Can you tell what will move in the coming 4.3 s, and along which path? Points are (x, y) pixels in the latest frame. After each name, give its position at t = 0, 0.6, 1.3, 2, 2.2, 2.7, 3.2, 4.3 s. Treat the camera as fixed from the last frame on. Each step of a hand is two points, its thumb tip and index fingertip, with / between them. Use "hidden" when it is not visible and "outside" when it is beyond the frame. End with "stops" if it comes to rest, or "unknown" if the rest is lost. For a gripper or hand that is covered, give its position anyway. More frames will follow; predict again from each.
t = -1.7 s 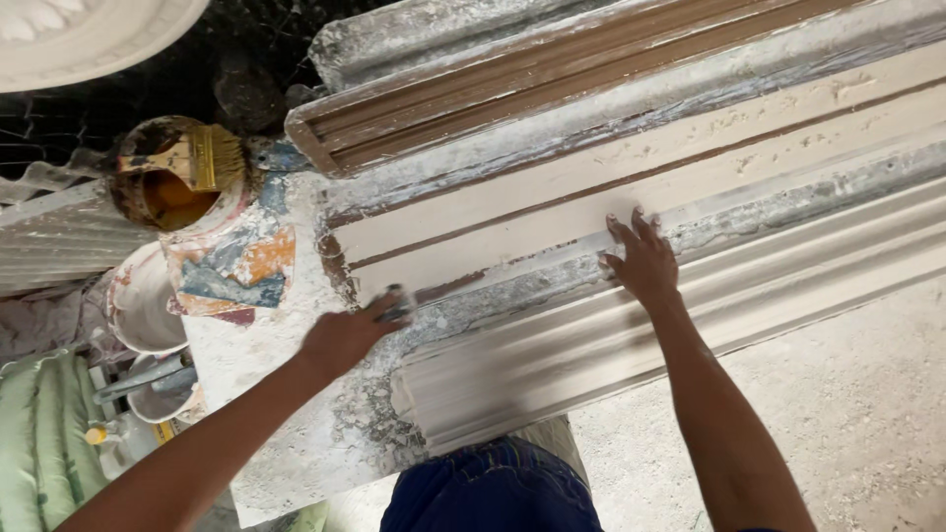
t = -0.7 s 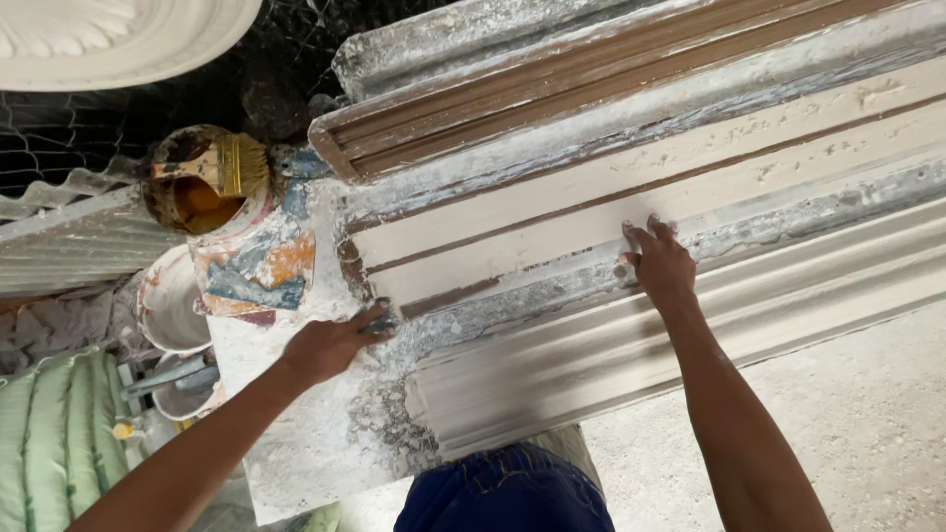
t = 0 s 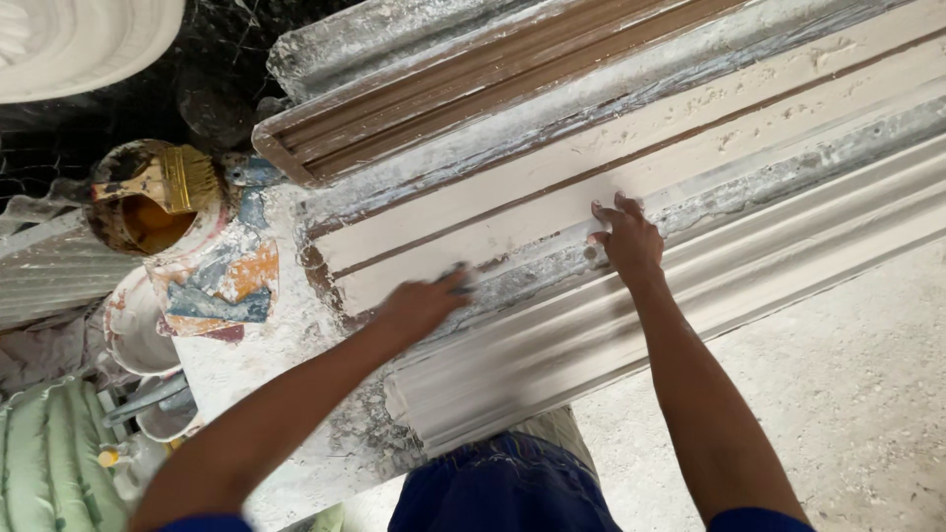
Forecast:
small metal scraper: (457, 282) (445, 288) (533, 237) (570, 229) (504, 253) (548, 249) (583, 238) (582, 226)
left hand: (439, 306)/(468, 303) (427, 308)/(456, 309) (520, 263)/(536, 263) (548, 249)/(569, 250) (475, 274)/(511, 274) (529, 277)/(562, 265) (567, 262)/(593, 258) (570, 253)/(590, 249)
right hand: (593, 236)/(596, 205) (588, 234)/(593, 204) (622, 243)/(590, 208) (635, 238)/(612, 207) (693, 202)/(685, 175) (725, 191)/(730, 155) (723, 193)/(726, 159) (723, 200)/(731, 163)

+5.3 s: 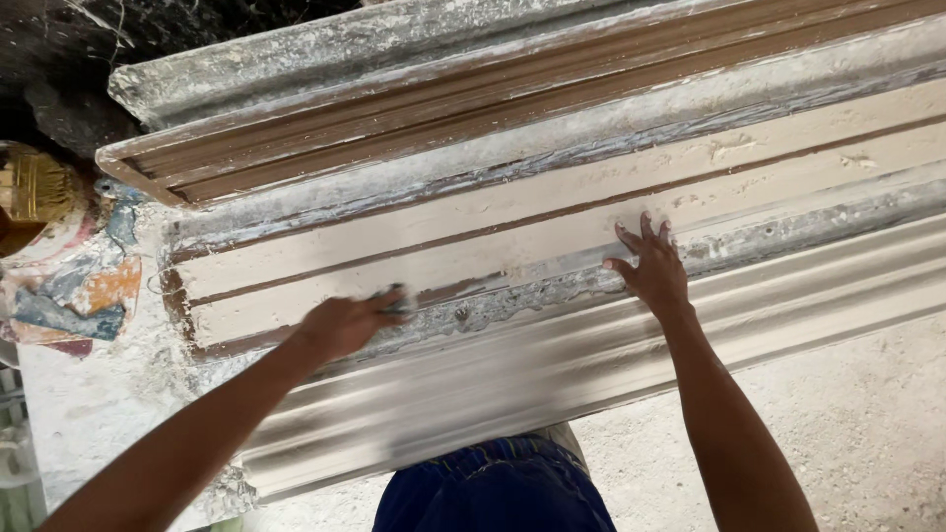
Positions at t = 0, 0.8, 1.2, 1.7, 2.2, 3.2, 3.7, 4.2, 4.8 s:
small metal scraper: (395, 303) (429, 300) (515, 283) (485, 296) (460, 300) (518, 274) (356, 343) (533, 284) (482, 287)
left hand: (371, 328)/(405, 321) (402, 328)/(432, 329) (501, 309)/(523, 303) (479, 314)/(498, 314) (446, 329)/(470, 319) (510, 299)/(522, 295) (367, 352)/(368, 346) (523, 301)/(525, 297) (456, 326)/(480, 308)
right hand: (600, 265)/(615, 225) (595, 267)/(607, 227) (602, 270)/(612, 230) (603, 269)/(612, 229) (600, 267)/(612, 230) (618, 255)/(616, 228) (619, 269)/(615, 264) (609, 254)/(604, 251) (715, 233)/(726, 209)

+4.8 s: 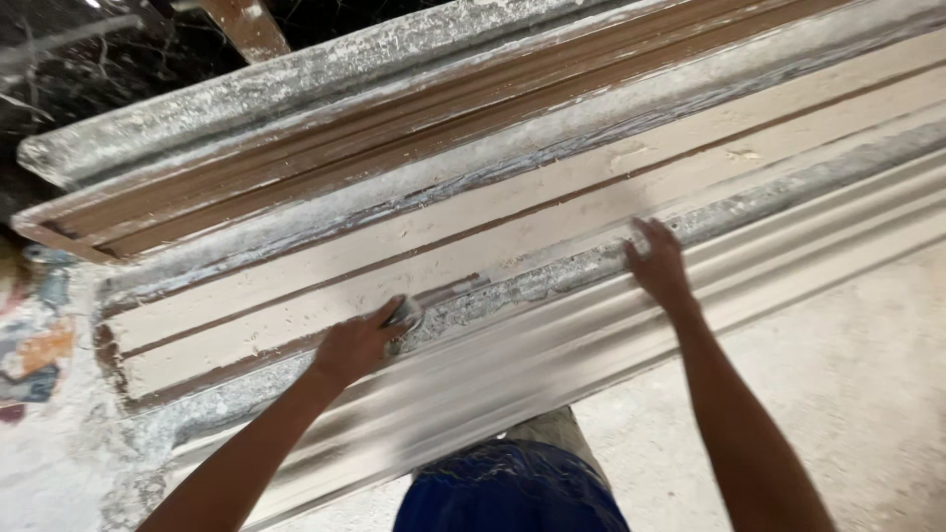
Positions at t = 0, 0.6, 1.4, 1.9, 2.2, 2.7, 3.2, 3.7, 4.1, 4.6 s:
small metal scraper: (402, 313) (419, 311) (473, 289) (474, 288) (422, 309) (460, 295) (482, 287) (461, 296) (519, 264) (470, 289)
left hand: (376, 354)/(402, 334) (406, 333)/(442, 308) (451, 313)/(477, 304) (473, 309)/(488, 296) (405, 333)/(436, 319) (436, 319)/(465, 306) (477, 309)/(485, 285) (440, 322)/(466, 307) (505, 288)/(517, 282) (460, 312)/(473, 297)
right hand: (623, 245)/(634, 221) (621, 236)/(643, 194) (633, 243)/(641, 197) (633, 241)/(644, 195) (634, 240)/(642, 197) (637, 238)/(644, 195) (636, 236)/(648, 191) (628, 248)/(637, 203) stops

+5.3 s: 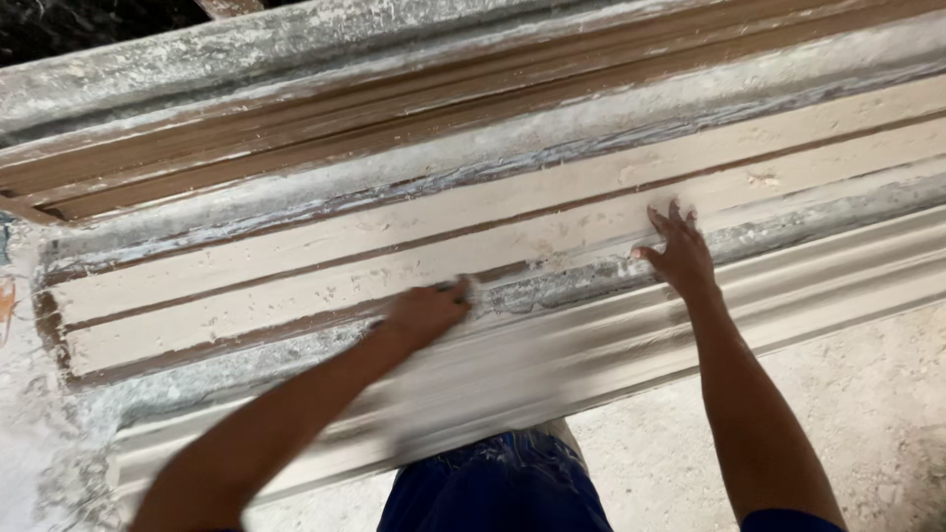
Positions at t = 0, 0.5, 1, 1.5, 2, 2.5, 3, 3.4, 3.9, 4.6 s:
small metal scraper: (461, 291) (460, 299) (521, 285) (525, 277) (539, 270) (624, 242) (611, 250) (520, 289) (546, 284) (532, 305)
left hand: (432, 318)/(459, 305) (438, 326)/(456, 311) (506, 312)/(523, 298) (512, 301)/(528, 292) (523, 295)/(544, 283) (613, 267)/(619, 262) (596, 269)/(612, 254) (506, 302)/(541, 295) (519, 299)/(562, 284) (531, 323)/(544, 311)
right hand: (630, 255)/(649, 208) (633, 258)/(655, 211) (635, 259)/(655, 212) (634, 259)/(653, 213) (641, 253)/(658, 210) (651, 256)/(661, 221) (757, 218)/(765, 197) (740, 232)/(758, 186) (738, 229)/(752, 184) (787, 205)/(785, 191)

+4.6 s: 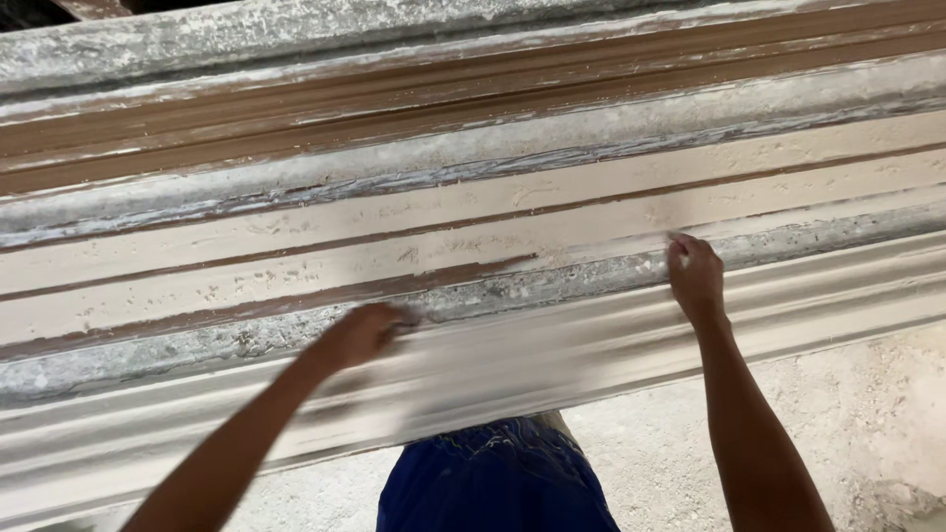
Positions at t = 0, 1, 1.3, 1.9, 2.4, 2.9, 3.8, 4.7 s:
small metal scraper: (404, 318) (534, 281) (641, 266) (449, 279) (489, 274) (559, 274) (480, 290) (535, 283)
left hand: (399, 335)/(415, 325) (523, 304)/(524, 298) (637, 302)/(634, 287) (419, 307)/(454, 291) (462, 293)/(498, 290) (542, 294)/(559, 288) (461, 310)/(486, 299) (521, 306)/(540, 299)
right hand: (668, 248)/(670, 234) (717, 257)/(718, 257) (724, 245)/(725, 231) (688, 265)/(717, 230) (681, 273)/(713, 242) (698, 270)/(724, 239) (697, 263)/(707, 240) (704, 263)/(714, 242)

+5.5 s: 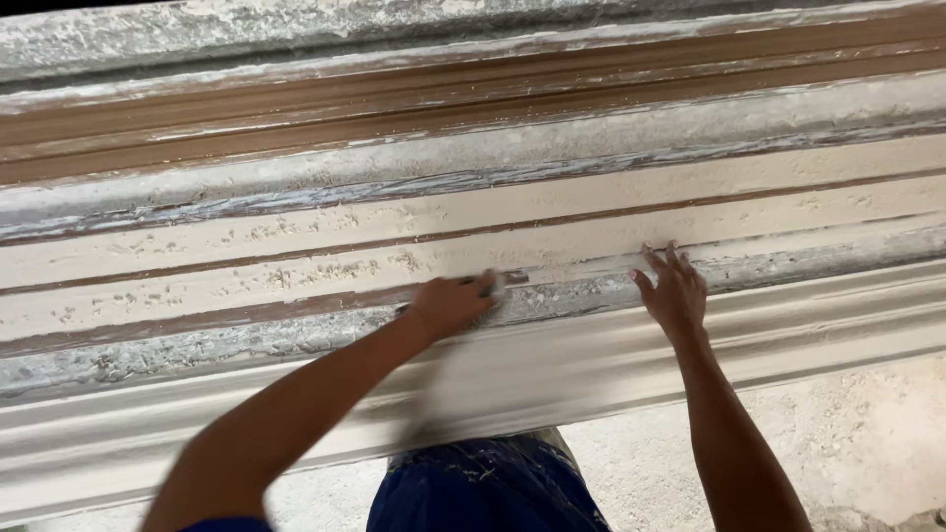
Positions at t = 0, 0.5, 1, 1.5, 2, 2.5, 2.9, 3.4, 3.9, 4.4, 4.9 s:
small metal scraper: (486, 285) (549, 273) (508, 274) (430, 302) (576, 276) (503, 296) (485, 287) (586, 272) (504, 288) (561, 284) (666, 279)
left hand: (469, 307)/(490, 300) (535, 294)/(545, 277) (489, 290)/(524, 289) (407, 315)/(440, 302) (557, 293)/(574, 290) (476, 318)/(506, 307) (454, 302)/(497, 300) (565, 299)/(581, 295) (479, 309)/(507, 300) (544, 301)/(558, 276) (648, 301)/(659, 298)
right hand: (630, 270)/(644, 245) (626, 272)/(640, 246) (642, 275)/(649, 245) (678, 279)/(704, 265) (675, 279)/(706, 246) (672, 276)/(702, 244) (676, 272)/(706, 241) (676, 269)/(707, 237) (675, 275)/(696, 241) (720, 280)/(719, 265) (755, 290)/(773, 261)

